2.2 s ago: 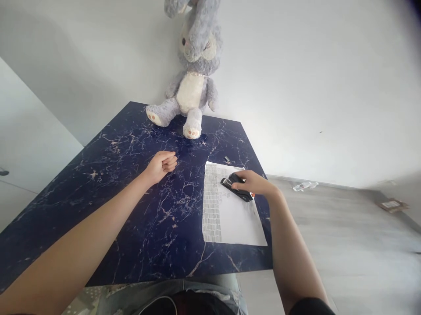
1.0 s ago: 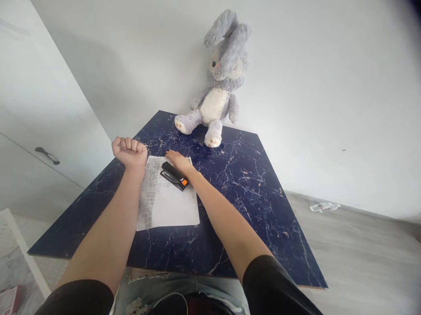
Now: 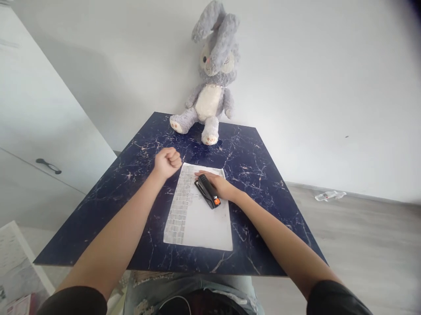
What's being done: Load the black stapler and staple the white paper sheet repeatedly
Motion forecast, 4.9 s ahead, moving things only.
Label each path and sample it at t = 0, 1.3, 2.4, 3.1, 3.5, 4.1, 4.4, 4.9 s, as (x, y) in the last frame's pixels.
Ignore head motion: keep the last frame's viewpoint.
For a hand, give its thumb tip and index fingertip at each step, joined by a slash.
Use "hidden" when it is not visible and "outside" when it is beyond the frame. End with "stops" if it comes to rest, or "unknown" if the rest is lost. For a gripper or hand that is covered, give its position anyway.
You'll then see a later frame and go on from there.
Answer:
black stapler: (208, 191) (218, 177) stops
white paper sheet: (199, 208) (214, 206) stops
left hand: (174, 146)/(165, 158) (199, 154)/(205, 160) (207, 167)/(205, 162) (205, 161)/(205, 154) (210, 169)/(208, 159) (173, 156)/(175, 149) (165, 161)/(171, 156) (190, 153)/(192, 154)
right hand: (203, 185)/(194, 180) (231, 180)/(220, 169) (220, 178)/(209, 173) (223, 173)/(219, 164) (214, 184)/(208, 172) (246, 159)/(243, 157) (244, 167)/(243, 165) (222, 175)/(219, 170)

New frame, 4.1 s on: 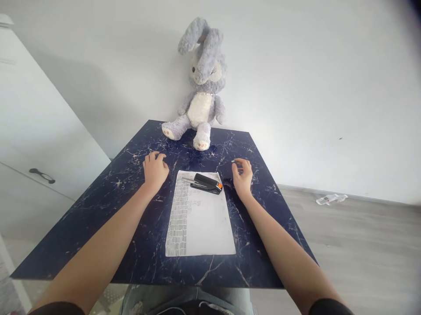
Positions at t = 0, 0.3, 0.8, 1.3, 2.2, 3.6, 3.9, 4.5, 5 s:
black stapler: (207, 183) (207, 183) (207, 182) (207, 180) (208, 180) (210, 179) (213, 176) (209, 187) (224, 172)
left hand: (163, 163)/(167, 157) (157, 169)/(163, 163) (180, 160)/(183, 160) (191, 169)/(189, 168) (193, 178)/(195, 175) (192, 181)/(193, 178) (193, 176)/(195, 171) (200, 191)/(203, 176) (201, 181)/(207, 170)
right hand: (236, 165)/(234, 162) (237, 172)/(235, 170) (210, 181)/(208, 176) (209, 185)/(206, 175) (210, 185)/(207, 175) (212, 183)/(210, 175) (213, 181)/(213, 172) (209, 192)/(206, 183) (225, 169)/(225, 167)

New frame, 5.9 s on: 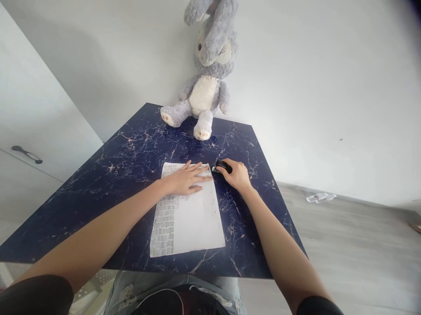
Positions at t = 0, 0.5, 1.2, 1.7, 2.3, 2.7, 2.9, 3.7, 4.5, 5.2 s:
black stapler: (224, 167) (220, 172) (219, 174) (218, 174) (226, 170) (213, 175) (198, 181) (239, 193) (172, 177) (200, 187)
white paper sheet: (187, 208) (187, 208) (187, 208) (187, 208) (187, 208) (187, 208) (187, 208) (222, 206) (151, 200) (184, 211)
left hand: (201, 189)/(213, 180) (204, 193)/(216, 183) (206, 193)/(215, 185) (205, 193)/(210, 186) (203, 190)/(212, 180) (188, 153)/(189, 160) (181, 147)/(181, 157) (166, 143)/(168, 151) (115, 133)/(114, 141) (152, 138)/(148, 144)
right hand: (218, 167)/(220, 163) (212, 172)/(214, 171) (213, 167)/(214, 175) (210, 169)/(213, 173) (224, 162)/(227, 167) (209, 172)/(216, 172) (196, 186)/(198, 182) (231, 170)/(229, 163) (160, 153)/(157, 151) (202, 194)/(198, 189)

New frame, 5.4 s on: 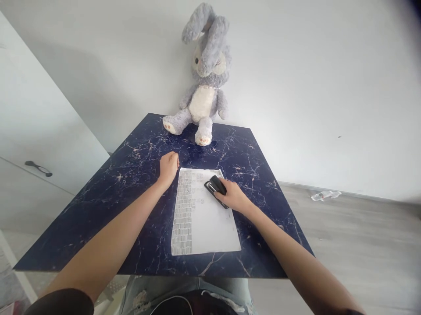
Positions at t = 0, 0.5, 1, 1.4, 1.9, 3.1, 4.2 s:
black stapler: (216, 189) (225, 172) (220, 172) (217, 175) (207, 183) (212, 176) (215, 171)
white paper sheet: (205, 210) (206, 211) (197, 200) (202, 198) stops
left hand: (176, 156)/(177, 162) (209, 185)/(202, 172) (205, 178)/(204, 167) (182, 157)/(186, 154) (185, 163)/(190, 159) (184, 165)/(190, 161) (208, 182)/(209, 170)
right hand: (217, 193)/(217, 192) (227, 165)/(227, 167) (217, 173)/(223, 163) (214, 175)/(218, 165) (205, 186)/(203, 175) (211, 177)/(210, 168) (212, 176)/(218, 168)

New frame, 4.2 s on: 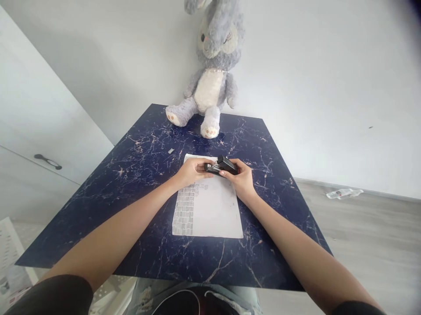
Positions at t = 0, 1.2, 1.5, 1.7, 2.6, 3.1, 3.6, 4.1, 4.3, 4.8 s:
black stapler: (223, 166) (224, 162) (224, 163) (226, 163) (224, 167) (230, 163) (229, 157) (227, 164) (218, 172) (209, 185)
silver staple strip: hidden hidden hidden hidden hidden (196, 186) (196, 186) (195, 181) (189, 162) (199, 166)
left hand: (215, 179)/(216, 165) (213, 175)/(214, 161) (204, 154)/(211, 161) (203, 153)/(211, 162) (204, 159)/(209, 157) (205, 157)/(210, 157) (202, 174)/(204, 172) (198, 191)/(199, 185) (186, 157)/(190, 165) (209, 170)/(208, 165)
right hand: (220, 172)/(226, 163) (239, 155)/(238, 169) (239, 155)/(241, 168) (241, 155)/(241, 167) (232, 161)/(233, 158) (238, 159)/(240, 159) (242, 158)/(244, 158) (228, 165)/(235, 162) (220, 173)/(228, 171) (210, 187)/(218, 182)

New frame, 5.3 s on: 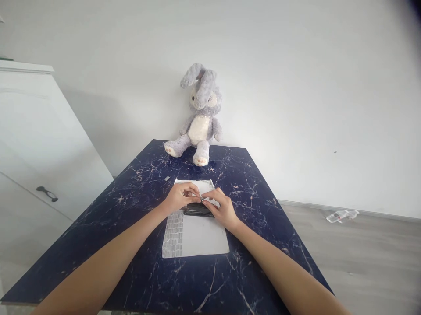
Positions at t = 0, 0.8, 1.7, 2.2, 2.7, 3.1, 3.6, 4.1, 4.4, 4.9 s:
black stapler: (199, 209) (199, 209) (208, 196) (208, 196) (209, 195) (209, 195) (208, 196) (208, 196) (210, 195) (211, 201)
silver staple strip: (200, 198) (169, 178) (172, 171) (170, 167) (177, 175) (191, 191) (190, 192) (191, 192) hidden hidden
left hand: (203, 200)/(198, 195) (170, 179)/(171, 180) (170, 167)/(172, 168) (168, 167)/(170, 164) (179, 173)/(178, 171) (199, 194)/(199, 192) (199, 196)/(199, 193) (199, 197)/(199, 193) (198, 198)/(199, 194) (197, 208)/(202, 187)
right hand: (205, 201)/(202, 198) (240, 188)/(237, 186) (209, 200)/(208, 192) (210, 200)/(209, 191) (210, 199)/(209, 192) (210, 199)/(209, 192) (209, 200)/(208, 192) (209, 200)/(208, 192) (211, 200)/(209, 191) (210, 204)/(208, 197)

